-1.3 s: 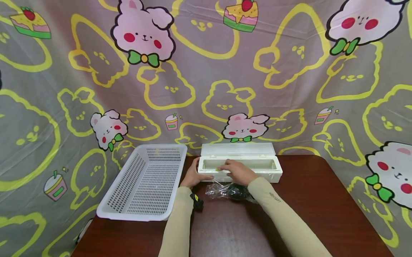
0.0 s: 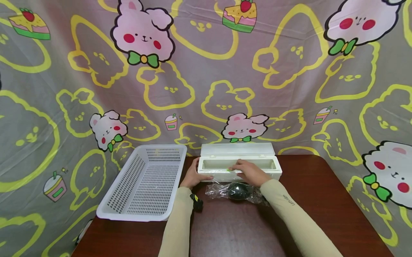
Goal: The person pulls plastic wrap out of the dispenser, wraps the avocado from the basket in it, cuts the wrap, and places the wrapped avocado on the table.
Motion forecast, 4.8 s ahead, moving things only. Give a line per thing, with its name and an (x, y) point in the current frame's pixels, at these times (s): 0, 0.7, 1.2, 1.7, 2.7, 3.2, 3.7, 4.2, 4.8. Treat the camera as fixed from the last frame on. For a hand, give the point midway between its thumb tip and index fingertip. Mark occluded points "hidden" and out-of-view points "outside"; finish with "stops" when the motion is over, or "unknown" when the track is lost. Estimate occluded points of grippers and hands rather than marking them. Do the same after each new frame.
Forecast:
small green cutter slider: (229, 170) (235, 170) (238, 170) (243, 170) (253, 169) (257, 170) (256, 170) (265, 170) hidden
right hand: (232, 172) (238, 173) (240, 173) (245, 173) (256, 173) (259, 173) (257, 172) (257, 170) (264, 163)

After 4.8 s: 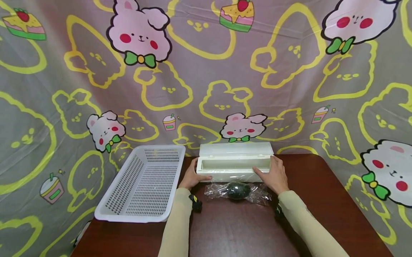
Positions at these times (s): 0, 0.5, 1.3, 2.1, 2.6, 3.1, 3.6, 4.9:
right hand: (263, 162) (265, 163) (267, 162) (269, 163) (270, 163) stops

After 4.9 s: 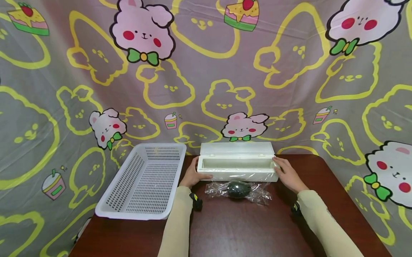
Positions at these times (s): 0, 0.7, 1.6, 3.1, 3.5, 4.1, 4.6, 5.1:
dark green avocado: (239, 189) (239, 189) (239, 189) (239, 189) (239, 189) (239, 194) (240, 198) (240, 199)
clear plastic wrap sheet: (239, 188) (239, 188) (239, 188) (239, 189) (240, 190) (240, 192) (240, 198) (242, 199)
left hand: (206, 167) (206, 166) (208, 178) (217, 183) (217, 187) (215, 194) (211, 199) (209, 198)
right hand: (274, 163) (274, 164) (271, 180) (267, 179) (268, 184) (272, 192) (274, 198) (271, 190)

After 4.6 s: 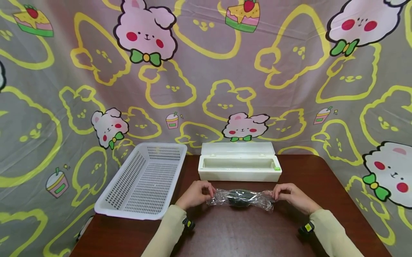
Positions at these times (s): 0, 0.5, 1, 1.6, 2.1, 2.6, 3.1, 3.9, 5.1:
clear plastic wrap sheet: (241, 198) (243, 199) (231, 200) (230, 198) (233, 194) (237, 193) stops
left hand: (212, 198) (210, 197) (209, 197) (209, 188) (229, 191) (232, 194) stops
right hand: (274, 198) (272, 190) (239, 199) (238, 197) (239, 192) stops

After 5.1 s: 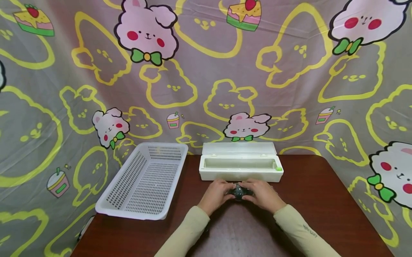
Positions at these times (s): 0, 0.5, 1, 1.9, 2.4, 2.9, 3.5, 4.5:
dark green avocado: (239, 193) (239, 192) (240, 195) (240, 201) stops
clear plastic wrap sheet: (239, 192) (239, 191) (244, 203) (239, 207) (240, 208) (240, 207) (237, 198) (240, 196)
left hand: (235, 193) (236, 193) (235, 198) (235, 205) (236, 205) (236, 204) (238, 202) (239, 197)
right hand: (241, 192) (241, 192) (245, 191) (246, 202) (246, 204) (241, 202) (240, 198) (240, 197)

